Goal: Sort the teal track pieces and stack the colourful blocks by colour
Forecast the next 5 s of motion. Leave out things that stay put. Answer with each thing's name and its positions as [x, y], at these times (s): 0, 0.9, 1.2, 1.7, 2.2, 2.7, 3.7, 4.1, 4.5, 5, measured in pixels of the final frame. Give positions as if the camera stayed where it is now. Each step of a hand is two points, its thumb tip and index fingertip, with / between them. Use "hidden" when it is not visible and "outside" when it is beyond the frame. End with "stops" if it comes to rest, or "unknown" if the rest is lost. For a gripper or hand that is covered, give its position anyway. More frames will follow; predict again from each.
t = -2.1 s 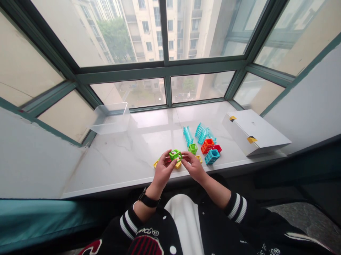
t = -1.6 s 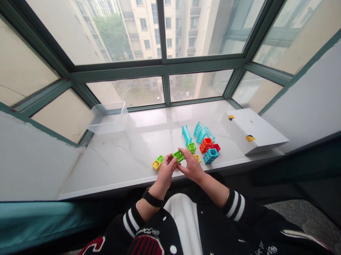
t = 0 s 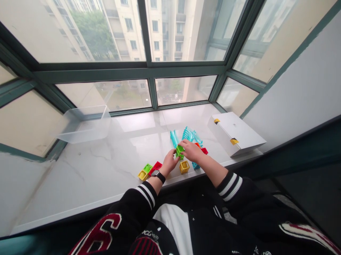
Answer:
left hand: [180, 157]/[179, 151] [180, 158]/[179, 152] [180, 158]/[180, 152] [149, 163]/[149, 160] [125, 182]/[125, 179] [143, 175]/[141, 169] [146, 175]/[144, 169] [147, 173]/[143, 167] [157, 172]/[160, 166] [158, 173]/[160, 168]
right hand: [182, 153]/[178, 146] [182, 153]/[179, 149] [182, 153]/[179, 149] [182, 154]/[179, 149] [182, 153]/[179, 148] [171, 170]/[167, 165] [163, 182]/[159, 172] [165, 185]/[162, 173] [166, 187]/[162, 172] [165, 184]/[164, 175]

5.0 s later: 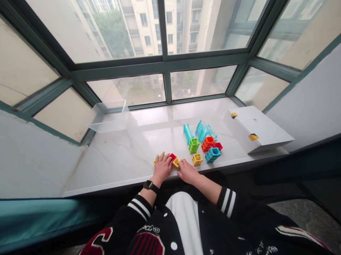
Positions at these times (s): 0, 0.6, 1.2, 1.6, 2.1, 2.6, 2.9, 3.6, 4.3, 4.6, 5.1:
yellow cube block: [176, 163] [179, 163] [183, 154] [181, 159] [185, 157] [196, 150] [202, 148] [198, 154] stops
left hand: [172, 162]/[174, 159] [172, 162]/[174, 158] [170, 156]/[171, 149] [178, 158]/[176, 152] [184, 159]/[180, 153] [189, 159]/[187, 151] [195, 160]/[191, 150] [197, 162]/[196, 155] [197, 162]/[196, 156] [198, 163]/[196, 155] [167, 156]/[166, 153]
right hand: [178, 173]/[177, 165] [179, 168]/[181, 165] [185, 159]/[183, 154] [184, 161]/[183, 158] [186, 161]/[185, 152] [199, 154]/[196, 146] [204, 151]/[201, 143] [201, 158]/[198, 152] stops

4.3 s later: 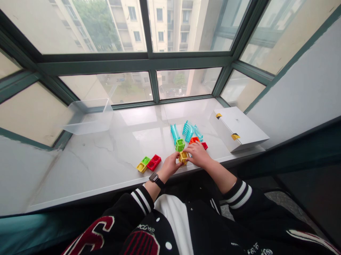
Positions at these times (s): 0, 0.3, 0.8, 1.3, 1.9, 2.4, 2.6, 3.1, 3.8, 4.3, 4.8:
red cube block: [157, 159] [157, 159] [157, 159] [157, 159] [157, 159] [157, 159] [157, 159] [157, 159] [157, 159] [163, 169] [161, 165]
left hand: [183, 164]/[182, 157] [183, 164]/[182, 156] [151, 158]/[151, 155] [138, 167]/[138, 164] [137, 169]/[138, 167] [136, 171]/[137, 168] [136, 170]/[137, 168] [136, 170]/[137, 168] [156, 167]/[154, 159] [160, 172]/[160, 164] [156, 165]/[155, 160]
right hand: [186, 159]/[183, 153] [186, 159]/[183, 153] [186, 158]/[183, 152] [186, 158]/[183, 152] [183, 150]/[178, 147] [185, 151]/[178, 147] [185, 152]/[177, 147] [185, 151]/[177, 147] [167, 172]/[160, 165] [167, 170]/[162, 165] [166, 168]/[161, 160]

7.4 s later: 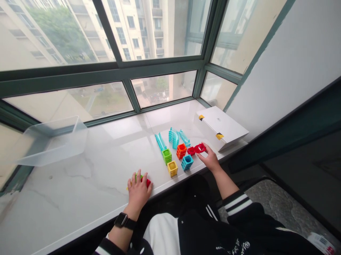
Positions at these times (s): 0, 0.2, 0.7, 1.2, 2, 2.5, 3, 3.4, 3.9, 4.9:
red cube block: [200, 149] [194, 148] [193, 148] stops
left hand: [149, 182]/[146, 174] [149, 183]/[146, 174] [149, 183]/[147, 174] [149, 183]/[147, 174] [149, 182]/[147, 175] [149, 183]/[147, 175] [149, 183]/[147, 174] [149, 183]/[147, 174] [150, 184]/[147, 172] [137, 190]/[140, 181]
right hand: [198, 153]/[202, 142] [193, 152]/[196, 142] [191, 153]/[193, 143] [191, 153]/[193, 144] [190, 154]/[193, 144] [191, 154]/[197, 141] [190, 153]/[195, 141] [190, 153]/[194, 142] [193, 155]/[198, 141] [148, 192]/[146, 185]

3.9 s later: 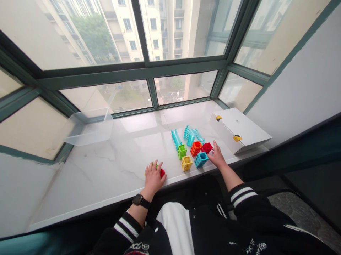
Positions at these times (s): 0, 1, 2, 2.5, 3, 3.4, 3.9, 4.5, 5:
red cube block: [162, 173] [160, 173] [162, 172] [161, 173] [155, 174] [161, 177] [182, 167] [224, 148] [214, 144]
left hand: [164, 174]/[162, 163] [152, 177]/[155, 170] [158, 177]/[158, 167] [159, 178]/[156, 170] [150, 174]/[159, 172] [154, 174]/[165, 175] [158, 169]/[164, 169] [161, 172]/[157, 161] [161, 173]/[157, 162]
right hand: [207, 154]/[213, 141] [162, 181]/[160, 175] [164, 179]/[166, 170] [162, 182]/[165, 165] [163, 183]/[160, 165] [162, 191]/[158, 169] [180, 178]/[180, 158] [219, 153]/[226, 142] [210, 148]/[215, 139]

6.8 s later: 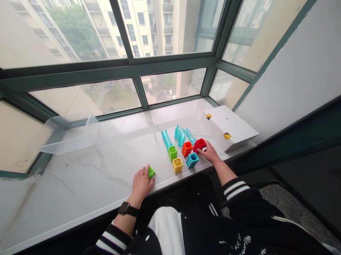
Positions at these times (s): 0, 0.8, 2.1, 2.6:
right hand: [198, 149]/[200, 139] [205, 154]/[208, 144] [190, 167]/[193, 160] [194, 170]/[194, 161]

